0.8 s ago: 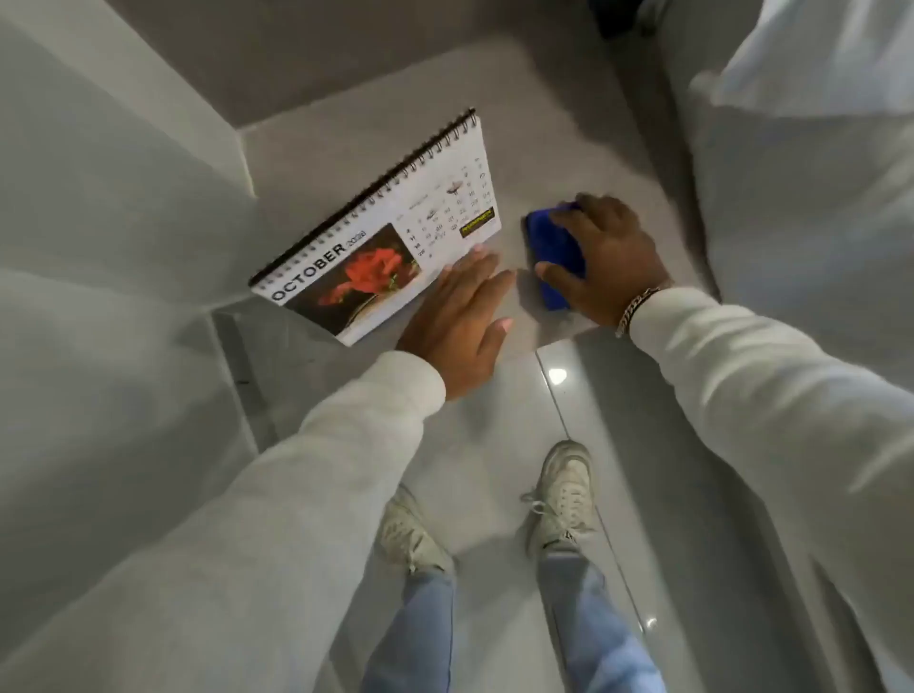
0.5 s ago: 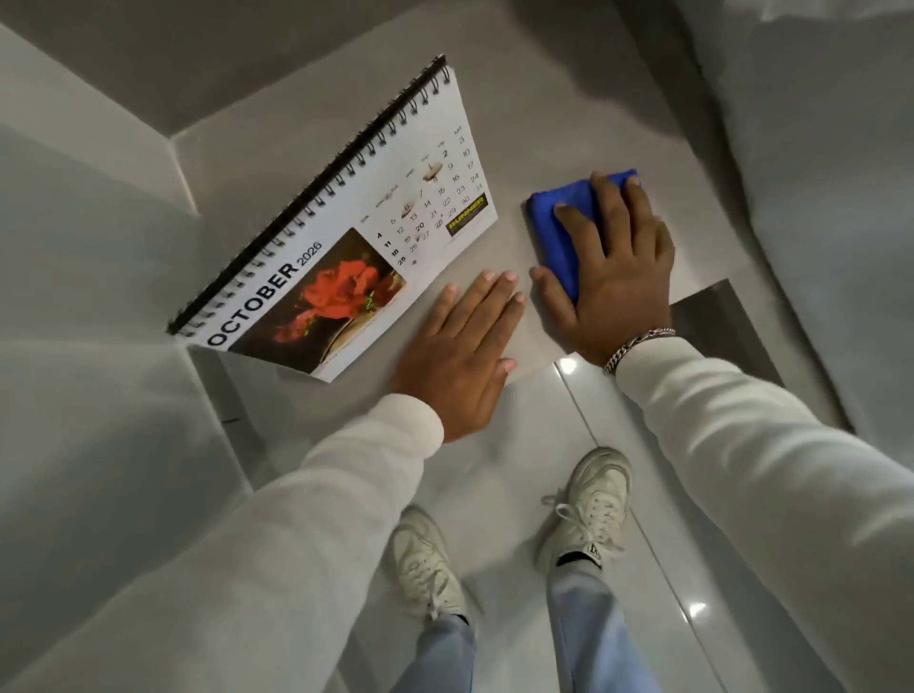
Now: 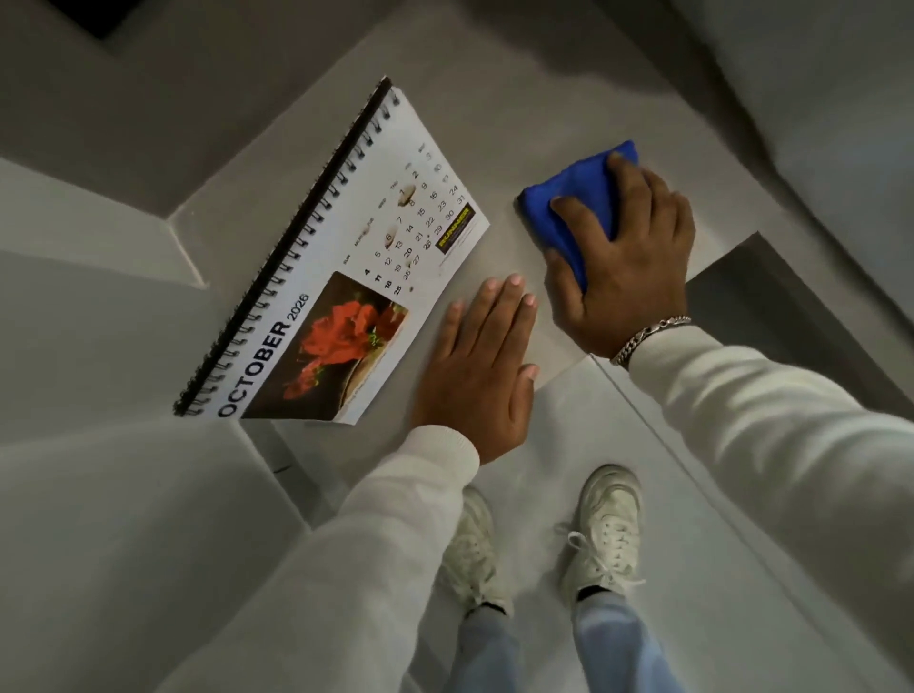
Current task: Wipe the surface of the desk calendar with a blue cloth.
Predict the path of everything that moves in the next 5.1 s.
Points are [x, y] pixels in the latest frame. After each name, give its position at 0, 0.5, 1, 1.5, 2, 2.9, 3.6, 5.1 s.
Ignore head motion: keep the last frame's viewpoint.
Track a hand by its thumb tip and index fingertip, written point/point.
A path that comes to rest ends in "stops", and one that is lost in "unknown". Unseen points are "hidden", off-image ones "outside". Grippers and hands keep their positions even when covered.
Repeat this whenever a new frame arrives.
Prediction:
blue cloth: [583, 212] [582, 263] [519, 324] [384, 341] [378, 345] [430, 241] [429, 252] [408, 224]
left hand: [526, 365]/[520, 296] [460, 377]/[452, 261] [378, 295]/[347, 132] [372, 297]/[342, 135] [372, 294]/[345, 132] [374, 291]/[349, 137] [376, 287]/[348, 138] [373, 294]/[353, 136]
right hand: [549, 248]/[567, 198] [585, 316]/[575, 268] [502, 335]/[532, 293] [360, 351]/[405, 307] [343, 359]/[401, 315] [401, 261]/[455, 216] [398, 266]/[456, 222] [379, 250]/[433, 194]

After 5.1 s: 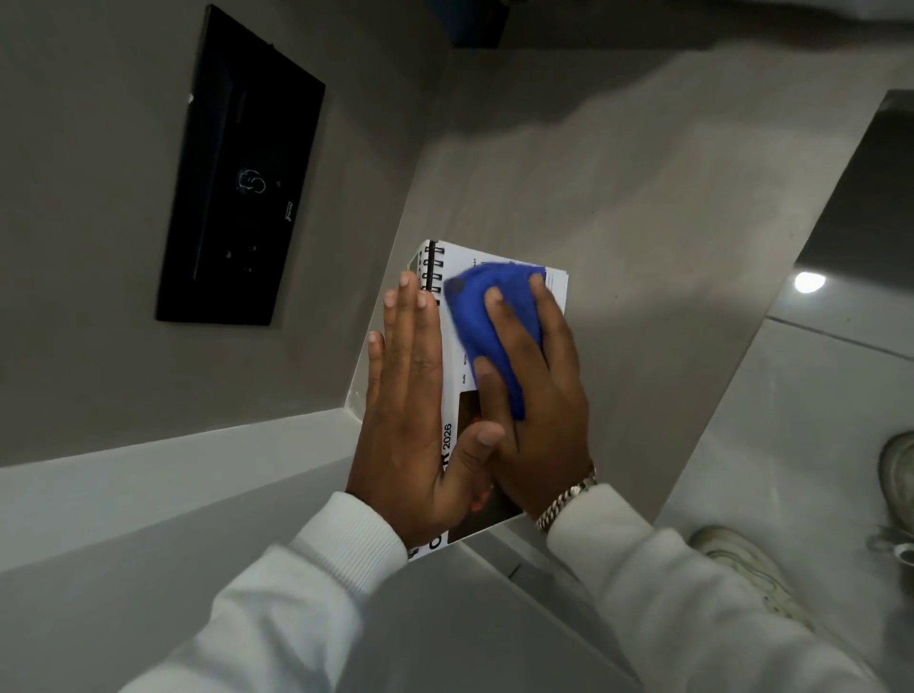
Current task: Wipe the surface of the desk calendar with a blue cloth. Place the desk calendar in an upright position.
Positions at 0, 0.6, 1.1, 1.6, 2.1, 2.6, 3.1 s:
spiral-bound desk calendar: [468, 389] [474, 387] [497, 380] [507, 381] [507, 381] [506, 363] [399, 298]
blue cloth: [497, 329] [509, 326] [612, 307] [665, 183] stops
left hand: [495, 406]/[425, 293] [496, 412]/[426, 292] [505, 403]/[432, 303] [514, 386]/[418, 304] [391, 555]/[339, 537] [327, 583]/[396, 509] [183, 448]/[267, 411]
right hand: [486, 359]/[504, 292] [497, 352]/[522, 287] [609, 323]/[601, 261] [653, 276]/[634, 181] [533, 237]/[537, 181] [503, 231]/[450, 218] [399, 197]/[344, 197]

